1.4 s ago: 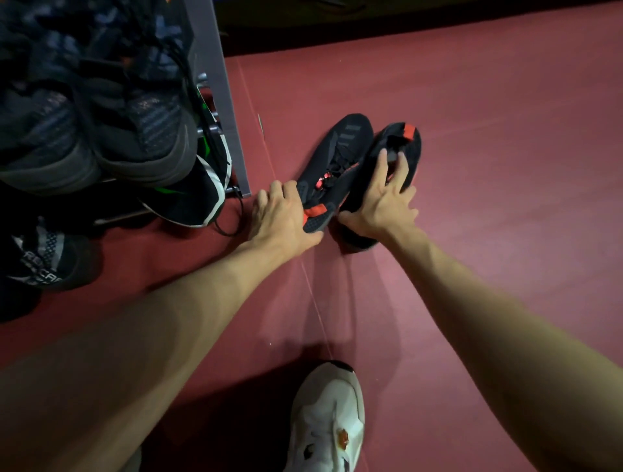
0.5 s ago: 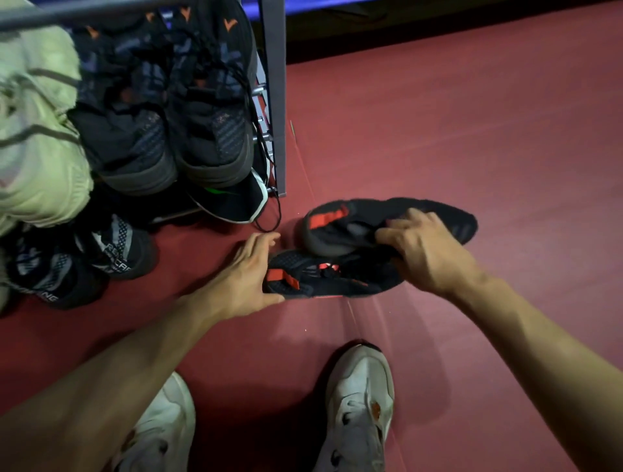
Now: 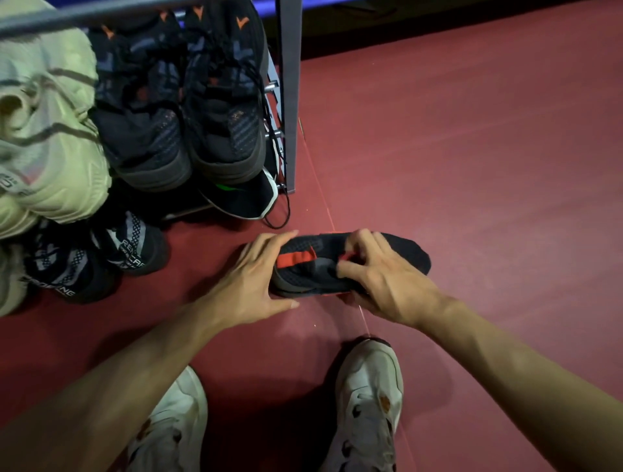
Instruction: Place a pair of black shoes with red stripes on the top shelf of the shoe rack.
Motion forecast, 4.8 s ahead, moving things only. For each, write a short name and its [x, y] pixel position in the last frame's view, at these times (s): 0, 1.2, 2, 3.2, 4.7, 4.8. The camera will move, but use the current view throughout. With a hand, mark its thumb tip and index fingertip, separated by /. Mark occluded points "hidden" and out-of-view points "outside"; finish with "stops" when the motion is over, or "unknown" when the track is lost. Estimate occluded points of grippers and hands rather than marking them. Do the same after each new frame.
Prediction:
black shoe with red stripe: [316, 290] hidden hidden hidden outside outside
black shoe with red stripe: [350, 260] hidden hidden hidden outside outside

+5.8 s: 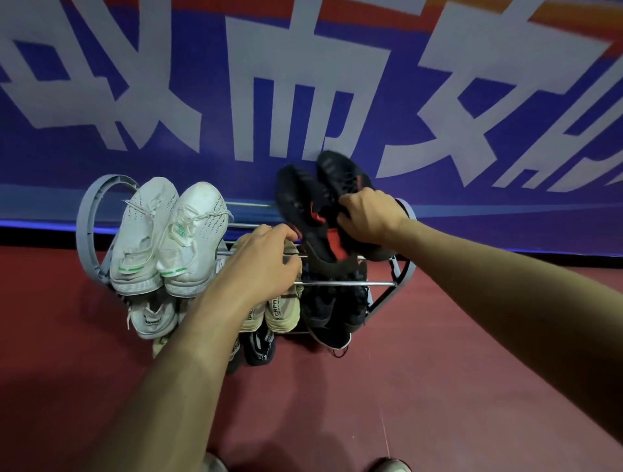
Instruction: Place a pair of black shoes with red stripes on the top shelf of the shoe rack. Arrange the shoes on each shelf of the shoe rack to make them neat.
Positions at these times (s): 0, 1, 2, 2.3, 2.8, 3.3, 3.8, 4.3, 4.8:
black shoe with red stripe: [349, 190] [363, 243] stops
black shoe with red stripe: [310, 216] [319, 240] stops
dark navy sneaker with grey sole: [317, 297] [317, 297] [333, 340] [329, 341] [322, 334] [314, 315] [317, 309] [325, 306] [325, 306]
dark navy sneaker with grey sole: [352, 297] [355, 310] [364, 322] [360, 326] [356, 321] [353, 309] [353, 305] [358, 309] [359, 309]
cream sneaker with pastel stripes: [249, 307] [249, 307] [249, 307] [257, 301] [253, 290] [249, 282] [246, 279] [249, 279] [249, 287]
cream sneaker with pastel stripes: [283, 302] [283, 302] [288, 330] [289, 314] [283, 307] [281, 301] [283, 290] stops
left hand: [295, 254]/[295, 234] [296, 286]/[295, 268] [291, 306]/[289, 293] [252, 365]/[268, 317] [250, 355]/[258, 311] [264, 337]/[249, 314] [271, 326]/[256, 310] [271, 331]/[262, 300] [180, 406]/[179, 367]
right hand: [342, 211]/[350, 211] [349, 333]/[340, 295] [327, 369]/[350, 347] [317, 369]/[341, 350] [310, 367]/[333, 354] [310, 339]/[330, 327] [313, 326]/[334, 317] [332, 341]/[340, 316] [262, 397]/[266, 372]

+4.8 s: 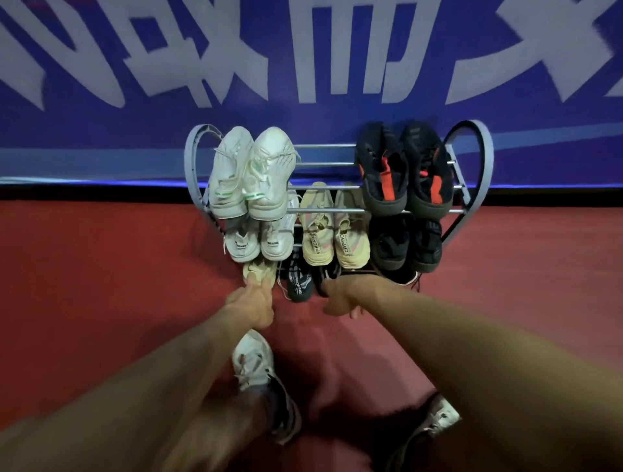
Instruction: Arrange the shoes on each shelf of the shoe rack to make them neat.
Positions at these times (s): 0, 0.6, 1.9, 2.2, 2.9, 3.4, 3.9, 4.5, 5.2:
black sneaker with white pattern: [326, 276] [324, 275] [346, 282] [348, 282] [346, 284] [365, 287] [355, 290] [337, 275] [334, 280]
black sneaker with white pattern: [297, 277] [297, 277] [318, 280] stops
black sneaker with green stripes: [401, 277] [401, 277] [401, 277] [397, 277] [391, 307] [390, 326] stops
left hand: [266, 306]/[263, 280] [258, 303]/[266, 268] [318, 327]/[331, 295] [344, 329]/[357, 300] [348, 333]/[369, 297] [362, 322]/[377, 297] [339, 300]/[343, 292] [334, 288]/[342, 272] [341, 307]/[349, 298]
right hand: [330, 302]/[333, 286] [300, 305]/[303, 271] [370, 302]/[374, 284] [393, 294]/[392, 285] [389, 347]/[392, 342] [406, 326]/[408, 314] [375, 308]/[380, 285] [395, 306]/[404, 278] [399, 300]/[412, 271]

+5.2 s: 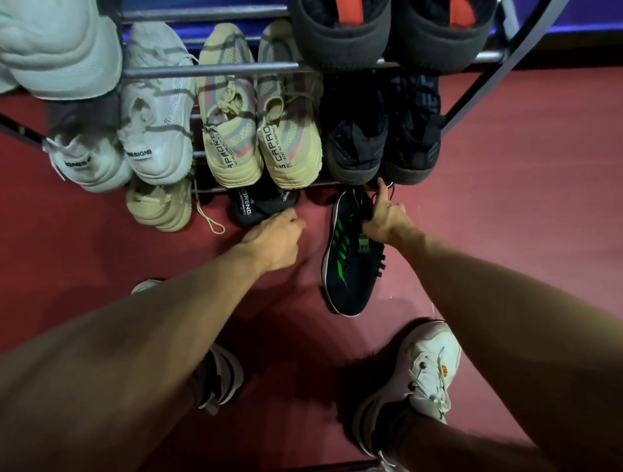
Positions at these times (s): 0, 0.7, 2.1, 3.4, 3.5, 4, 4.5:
black sneaker with green stripes: [353, 253] [330, 270] [341, 264] [321, 252] [317, 252] [317, 246] [311, 243]
black sneaker with green stripes: hidden [362, 223] [392, 237] [330, 292] [329, 292] [332, 287] [323, 296]
left hand: [288, 241]/[300, 226] [349, 318]/[335, 281] [330, 307]/[321, 289] [283, 288]/[287, 277] [278, 284]/[284, 269] [269, 273]/[270, 252] [274, 280]/[283, 269]
right hand: [370, 222]/[388, 179] [356, 290]/[359, 262] [372, 288]/[397, 285] [351, 273]/[347, 255] [347, 266]/[349, 246] [383, 253]/[392, 249] [353, 264]/[350, 240]

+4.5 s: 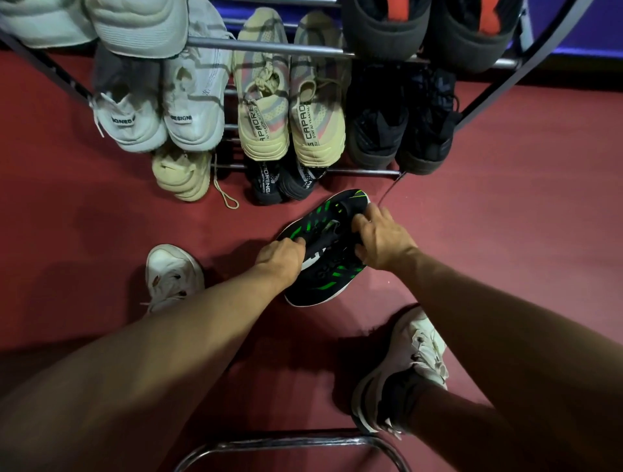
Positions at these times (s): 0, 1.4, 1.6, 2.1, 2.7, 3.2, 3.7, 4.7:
black sneaker with green stripes: [321, 224] [359, 269] [363, 254] [366, 213] [356, 197] [336, 192] [338, 182] [338, 182]
black sneaker with green stripes: [329, 272] [377, 229] [390, 214] [416, 201] [407, 188] [380, 185] [375, 182] [375, 182]
left hand: [285, 254]/[293, 245] [314, 282]/[315, 264] [324, 273]/[326, 249] [338, 277]/[346, 237] [346, 248]/[332, 202] [295, 259]/[296, 216] [281, 267]/[286, 228] [204, 205]/[175, 184]
right hand: [360, 245]/[359, 224] [393, 263]/[404, 257] [399, 252]/[412, 248] [395, 226]/[403, 230] [382, 198]/[387, 207] [359, 191]/[362, 189] [325, 235]/[324, 226] [253, 229]/[259, 215]

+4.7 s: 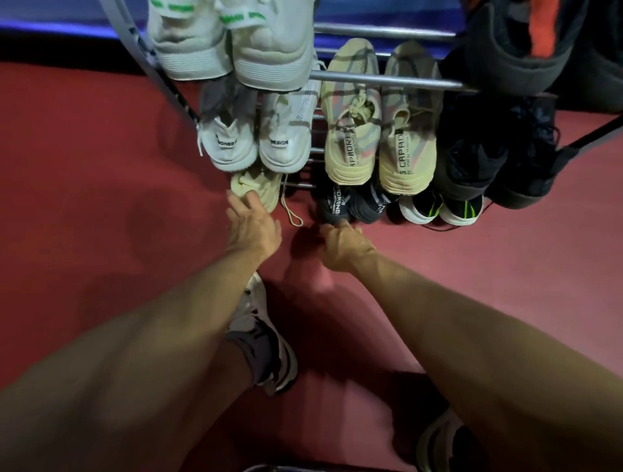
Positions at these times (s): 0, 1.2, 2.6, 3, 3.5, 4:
beige chunky sneaker: [271, 196] [302, 184] [273, 190] [278, 205] [282, 202] [298, 192]
left hand: [276, 223]/[252, 201] [313, 205]/[282, 185] [255, 211]/[232, 197] [260, 208]/[234, 197] [263, 202]/[236, 196] [269, 208]/[246, 195]
right hand: [322, 249]/[325, 235] [328, 256]/[328, 247] [270, 223]/[275, 185] [283, 227]/[288, 204] [273, 226]/[282, 214] [284, 207]/[305, 203]

